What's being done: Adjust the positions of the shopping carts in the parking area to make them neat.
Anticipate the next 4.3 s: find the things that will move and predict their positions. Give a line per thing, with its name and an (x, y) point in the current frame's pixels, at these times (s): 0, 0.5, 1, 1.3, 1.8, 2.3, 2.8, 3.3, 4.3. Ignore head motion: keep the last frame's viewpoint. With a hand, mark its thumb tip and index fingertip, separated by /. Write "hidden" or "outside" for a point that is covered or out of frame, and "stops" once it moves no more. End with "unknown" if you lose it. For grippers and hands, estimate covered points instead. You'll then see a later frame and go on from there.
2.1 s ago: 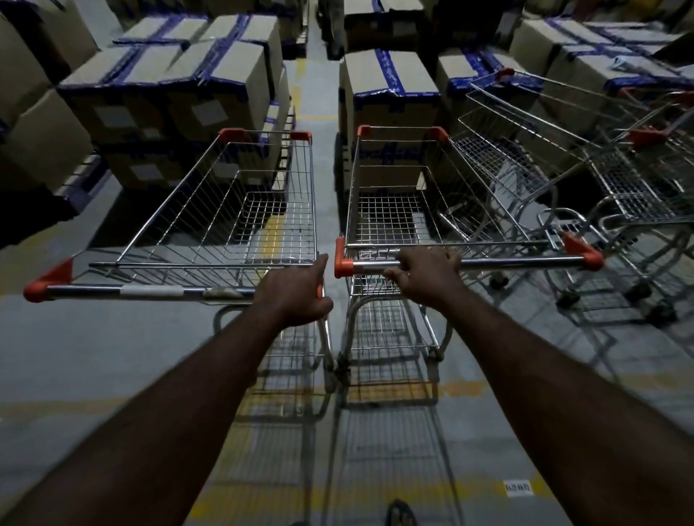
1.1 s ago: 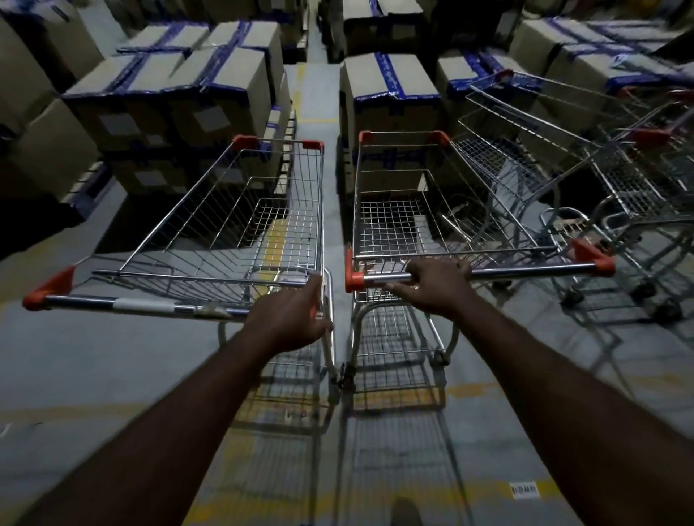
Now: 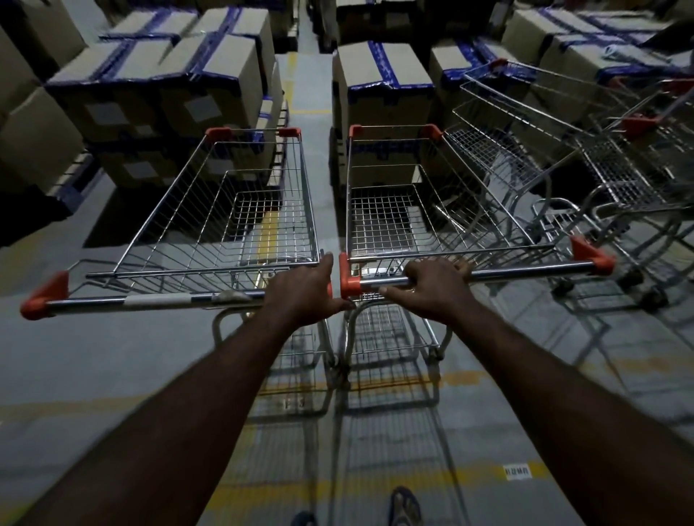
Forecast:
wire shopping cart with red corners: (226, 219) (235, 219) (235, 211) (230, 209) (222, 220) (223, 220) (217, 228) (222, 232) (188, 206)
wire shopping cart with red corners: (412, 212) (414, 220) (406, 213) (406, 206) (413, 211) (413, 206) (418, 212) (417, 214) (367, 220)
left hand: (353, 302)/(329, 246) (357, 314)/(343, 253) (354, 307)/(342, 255) (354, 305)/(341, 258) (349, 303)/(347, 264) (353, 301)/(346, 268) (344, 312)/(346, 277) (346, 319)/(346, 281) (492, 236)/(474, 207)
right hand: (381, 285)/(412, 290) (384, 292)/(413, 297) (374, 284)/(405, 286) (376, 281)/(402, 281) (381, 291)/(397, 280) (425, 280)/(444, 264) (431, 292)/(449, 276) (429, 295)/(446, 283) (532, 226)/(532, 213)

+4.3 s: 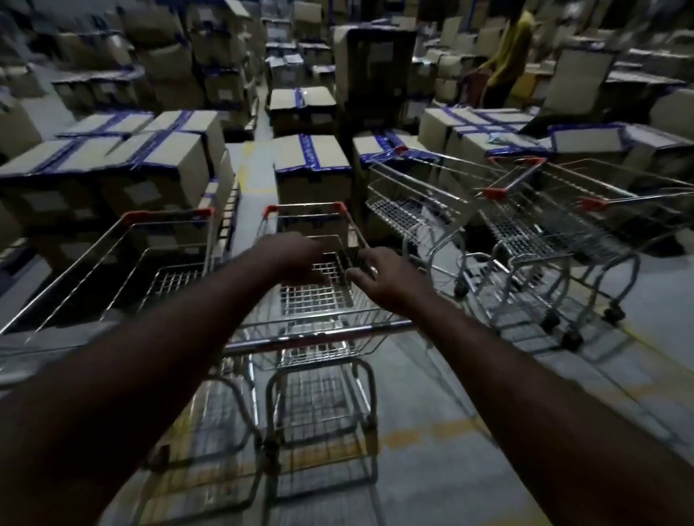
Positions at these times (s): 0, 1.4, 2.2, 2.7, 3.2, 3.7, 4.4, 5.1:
wire shopping cart with red corners: (314, 291) (314, 291) (314, 291) (314, 291) (314, 291) (300, 292) (308, 278) (319, 271)
wire shopping cart with one red front corner: (423, 201) (423, 201) (421, 201) (412, 210) (418, 226) (426, 255) stops
left hand: (327, 283)/(319, 261) (539, 198)/(536, 173) (480, 191)/(477, 185) (463, 212)/(455, 196) (449, 238)/(440, 222) (496, 323)/(453, 281) (476, 330)/(446, 296) (458, 338)/(448, 309)
right hand: (349, 272)/(360, 262) (544, 193)/(540, 172) (511, 188)/(505, 187) (486, 204)/(478, 198) (487, 219)/(485, 228) (498, 273)/(493, 282) (504, 298)/(514, 307) (517, 306)/(514, 304)

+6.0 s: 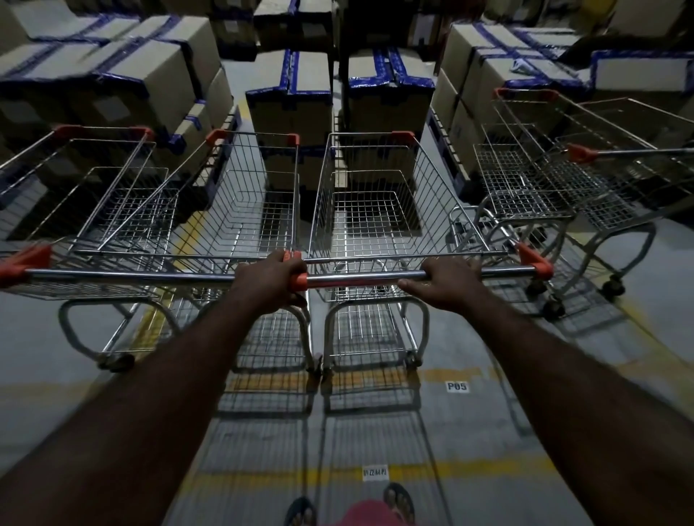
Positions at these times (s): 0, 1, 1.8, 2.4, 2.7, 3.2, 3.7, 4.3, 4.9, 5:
wire shopping cart with red corners: (217, 215) (221, 217) (189, 218) stops
wire shopping cart with one red front corner: (385, 215) (388, 220) (358, 206) stops
wire shopping cart with red corners: (540, 161) (540, 161) (540, 161) (540, 161) (544, 156) (539, 169) (520, 165) (490, 170) (479, 187) (475, 189)
left hand: (306, 304)/(306, 274) (308, 314)/(310, 274) (508, 246)/(499, 208) (646, 167)/(640, 145) (629, 163)/(633, 136) (628, 157)/(595, 167) (630, 147)/(586, 163) (594, 161)/(571, 175) (547, 226)/(539, 191) (557, 234)/(537, 197)
right hand: (398, 278)/(423, 281) (403, 289)/(422, 264) (526, 243)/(523, 228) outside (684, 155)/(691, 141) (657, 159)/(652, 158) (642, 158)/(639, 164) (619, 165)/(622, 171) (603, 195)/(593, 209) (602, 201)/(598, 215)

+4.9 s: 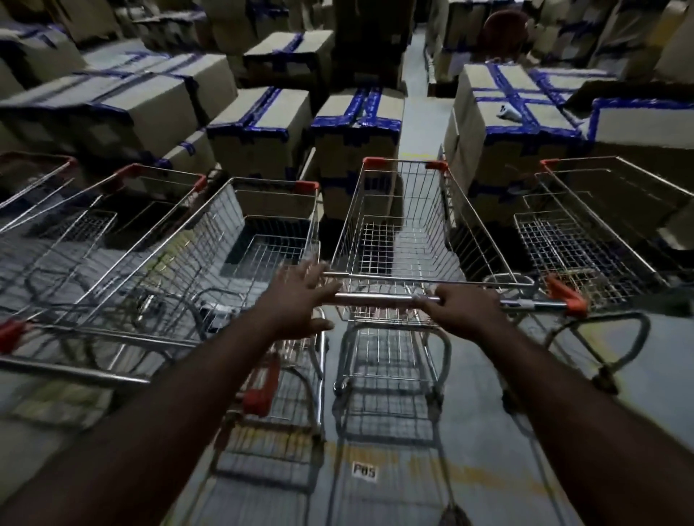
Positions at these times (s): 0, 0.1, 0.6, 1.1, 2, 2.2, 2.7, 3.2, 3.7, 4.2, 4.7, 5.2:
wire shopping cart with one red front corner: (233, 271) (233, 271) (228, 272) (231, 274) (224, 282) (222, 282) (223, 282) (224, 282) (214, 287) (214, 281) (212, 278) (209, 276)
wire shopping cart with red corners: (414, 241) (408, 243) (391, 253) (401, 259) (405, 284) (410, 287) (409, 286) (409, 286) (403, 293) (407, 292) (413, 290) (416, 286)
left hand: (335, 323)/(342, 276) (330, 339)/(331, 284) (310, 419)/(291, 319) (266, 408)/(281, 343) (282, 437)/(284, 410) (285, 438)/(279, 418) (289, 455)/(295, 407) (285, 463)/(290, 414) (272, 470)/(269, 433) (262, 471)/(266, 438) (259, 441)/(269, 425) (259, 435)/(270, 419)
right hand: (413, 294)/(431, 304) (407, 302)/(428, 315) (391, 344)/(415, 344) (407, 363)/(430, 365) (399, 417)/(432, 437) (402, 424)/(441, 450) (409, 427)/(446, 453) (412, 433)/(449, 460) (393, 445)/(432, 470) (387, 459)/(421, 471) (461, 474)/(498, 477) (460, 471)/(491, 443)

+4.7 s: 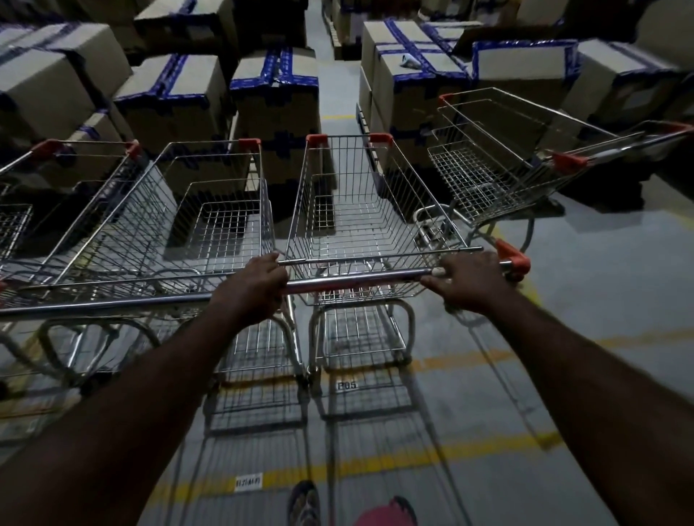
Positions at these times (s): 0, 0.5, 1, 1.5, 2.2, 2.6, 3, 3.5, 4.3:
wire shopping cart with one red front corner: (184, 228) (181, 226) (186, 223) (181, 231) (226, 203) stops
wire shopping cart with red corners: (363, 214) (365, 211) (368, 206) (362, 214) (342, 192) stops
wire shopping cart with worn handle: (507, 152) (507, 152) (507, 152) (507, 152) (507, 152) (507, 152) (520, 138) (522, 149) (500, 158)
left hand: (277, 300)/(283, 287) (276, 299)/(282, 285) (282, 289)/(289, 279) (282, 300)/(284, 287) (475, 210)/(468, 177) (573, 182)/(571, 154) (616, 152)/(610, 140) (592, 153)/(566, 165) (536, 174)/(515, 170)
right hand: (419, 276)/(442, 279) (418, 276)/(435, 267) (421, 270)/(437, 252) (413, 272)/(430, 257) (512, 196)/(518, 181) (591, 171)/(595, 155) (625, 149)/(633, 131) (620, 151)/(616, 152) (599, 155)/(595, 182)

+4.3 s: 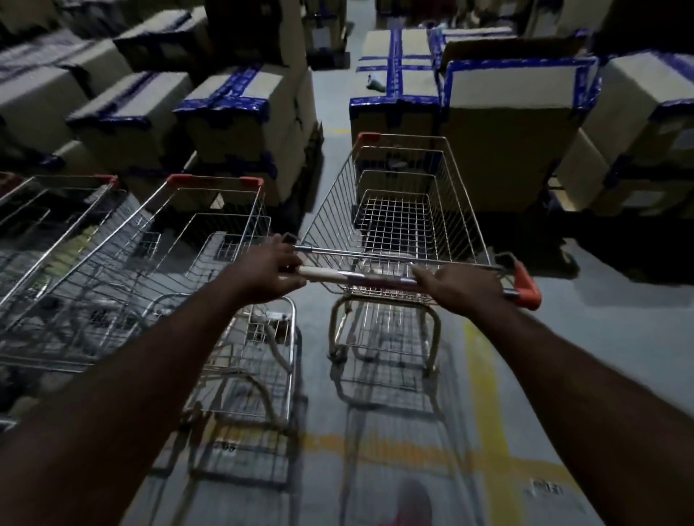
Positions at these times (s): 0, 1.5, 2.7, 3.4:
wire shopping cart with red corners: (179, 255) (159, 277) (159, 277) (168, 277)
wire shopping cart with worn handle: (401, 217) (362, 267) (346, 284) (355, 277)
left hand: (307, 282)/(302, 265) (184, 417)/(179, 405) (171, 450)/(180, 424) (170, 458)/(171, 444)
right hand: (410, 266)/(436, 294) (392, 398)/(401, 422) (353, 427)/(380, 453) (424, 457)/(436, 409)

